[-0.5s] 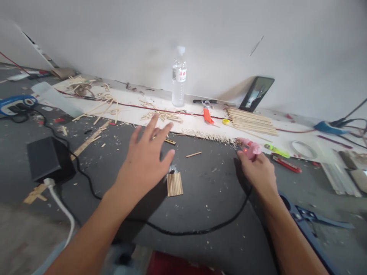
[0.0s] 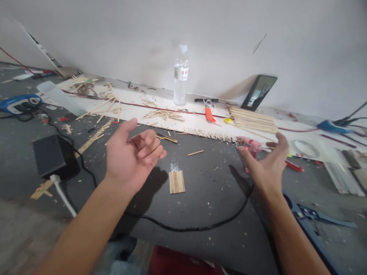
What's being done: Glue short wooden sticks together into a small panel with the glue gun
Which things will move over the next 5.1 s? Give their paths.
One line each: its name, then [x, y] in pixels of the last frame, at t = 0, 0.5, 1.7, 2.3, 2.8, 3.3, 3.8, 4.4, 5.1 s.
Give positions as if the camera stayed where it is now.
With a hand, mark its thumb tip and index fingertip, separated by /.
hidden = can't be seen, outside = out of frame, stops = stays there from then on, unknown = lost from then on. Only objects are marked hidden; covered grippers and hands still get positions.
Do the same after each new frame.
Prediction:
small panel of glued wooden sticks: [177, 182] [177, 182] [175, 167] [182, 146] [181, 153] [205, 168] [206, 170] [215, 189] [214, 193]
dark blue pipe cutter: [309, 224] [309, 224] [309, 224] [309, 224] [309, 224] outside [316, 216] [281, 233] [235, 219]
left hand: [141, 120]/[153, 146] [179, 140]/[173, 144] [177, 174]/[170, 165] [177, 141]/[186, 151] [158, 128]/[199, 158] [201, 212]/[210, 152] [219, 184]/[225, 174] [228, 195]/[230, 201] [197, 194]/[209, 193]

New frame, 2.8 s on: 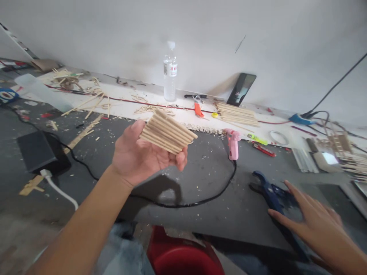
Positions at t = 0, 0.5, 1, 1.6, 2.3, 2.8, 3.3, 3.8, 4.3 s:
small panel of glued wooden sticks: [168, 132] [188, 146] [191, 152] [200, 170] [200, 174] [196, 169] [193, 163] [193, 165] [188, 163]
dark blue pipe cutter: [279, 204] [335, 216] [275, 184] [244, 191] [216, 191] [212, 186] [209, 178] [247, 193] [272, 184]
left hand: [149, 114]/[183, 139] [185, 178]/[194, 137] [202, 162]/[207, 154] [210, 173]/[212, 179] [186, 177]/[196, 175] [186, 170]/[190, 175] [183, 166]/[187, 171] [196, 165]/[196, 175] [200, 170]/[197, 169]
right hand: [269, 208]/[280, 183] [292, 214]/[292, 210] [258, 190]/[258, 189] [231, 203]/[230, 201] [211, 201]/[214, 199] [212, 197]/[215, 202] [212, 192]/[220, 203] [243, 198]/[250, 207] [263, 187]/[294, 181]

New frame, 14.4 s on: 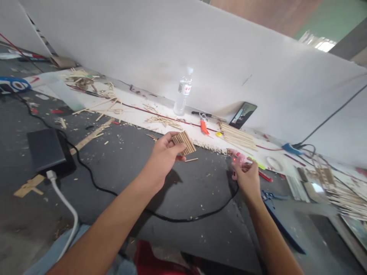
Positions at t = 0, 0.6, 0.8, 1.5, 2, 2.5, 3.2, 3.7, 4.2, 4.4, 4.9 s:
small panel of glued wooden sticks: [183, 143] [175, 147] [176, 158] [179, 178] [180, 178] [181, 180] [181, 179] [181, 179] [180, 178] [179, 184] [179, 183]
short wooden stick: [192, 160] [192, 160] [189, 159] [190, 177] [185, 179] [184, 180] [183, 180] [182, 180] [178, 179] [179, 184] [180, 182]
left hand: [189, 143]/[186, 138] [178, 148]/[179, 143] [178, 158]/[181, 155] [180, 178]/[181, 179] [178, 182]/[182, 180] [178, 182]/[182, 179] [176, 183]/[180, 180] [177, 182]/[180, 180] [178, 181]/[181, 173] [176, 182]/[180, 175] [178, 190]/[181, 186]
right hand: [235, 162]/[246, 159] [194, 163]/[196, 164] [191, 161]/[197, 163] [190, 184]/[190, 187] [188, 184]/[187, 185] [188, 184]/[187, 185] [187, 183]/[187, 185] [186, 183]/[187, 185] [187, 186]/[193, 180] [191, 178]/[194, 180] [188, 181]/[185, 178]

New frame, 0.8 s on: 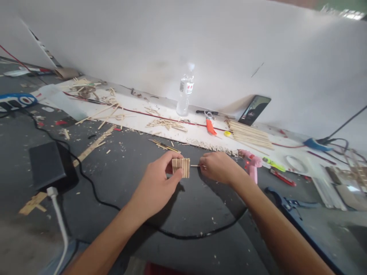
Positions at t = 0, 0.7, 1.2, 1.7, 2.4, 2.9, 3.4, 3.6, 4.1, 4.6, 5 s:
small panel of glued wooden sticks: [181, 167] [186, 188] [187, 189] [187, 190] [187, 190] [188, 190] [187, 189] [186, 195] [186, 195] [189, 198] [185, 196]
short wooden stick: [196, 166] [198, 190] [192, 192] [191, 193] [190, 193] [188, 193] [184, 193] [185, 199] [186, 196] [190, 200] [184, 202]
left hand: [183, 168]/[185, 164] [186, 189]/[188, 189] [185, 193]/[189, 190] [185, 193]/[189, 190] [183, 193]/[187, 191] [183, 193]/[187, 191] [184, 191]/[187, 183] [183, 192]/[187, 184] [186, 203]/[188, 197] [178, 202]/[194, 191] [182, 203]/[187, 203]
right hand: [198, 167]/[205, 168] [198, 194]/[199, 197] [196, 194]/[195, 196] [196, 194]/[195, 196] [195, 194]/[195, 196] [194, 193]/[194, 196] [196, 197]/[201, 190] [199, 188]/[203, 189] [195, 191]/[192, 187] [196, 188]/[195, 189] [192, 200]/[189, 200]

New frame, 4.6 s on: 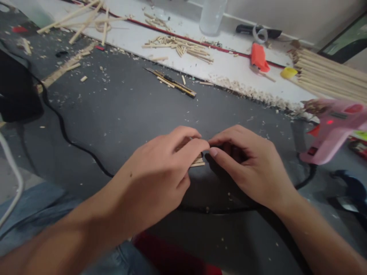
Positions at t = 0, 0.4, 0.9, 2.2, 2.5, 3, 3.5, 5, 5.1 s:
small panel of glued wooden sticks: [197, 160] [191, 156] [187, 154] [193, 157] [201, 160] [205, 142] [214, 141] [207, 137] [208, 134]
short wooden stick: [198, 164] [187, 166] hidden [194, 167] [200, 170] hidden hidden hidden hidden
left hand: [178, 163]/[207, 152] [183, 165]/[191, 167] [182, 163]/[186, 167] [180, 160]/[184, 157] [189, 158]/[194, 152] [194, 159]/[203, 138] [201, 155]/[221, 140] [196, 149]/[191, 158] [194, 148]/[192, 158]
right hand: [212, 149]/[210, 149] [201, 163]/[196, 163] [192, 162]/[186, 167] [250, 128]/[254, 152] [238, 136]/[247, 155] [241, 131]/[249, 152] [244, 126]/[249, 151] [205, 157]/[199, 161] [206, 157]/[199, 161]

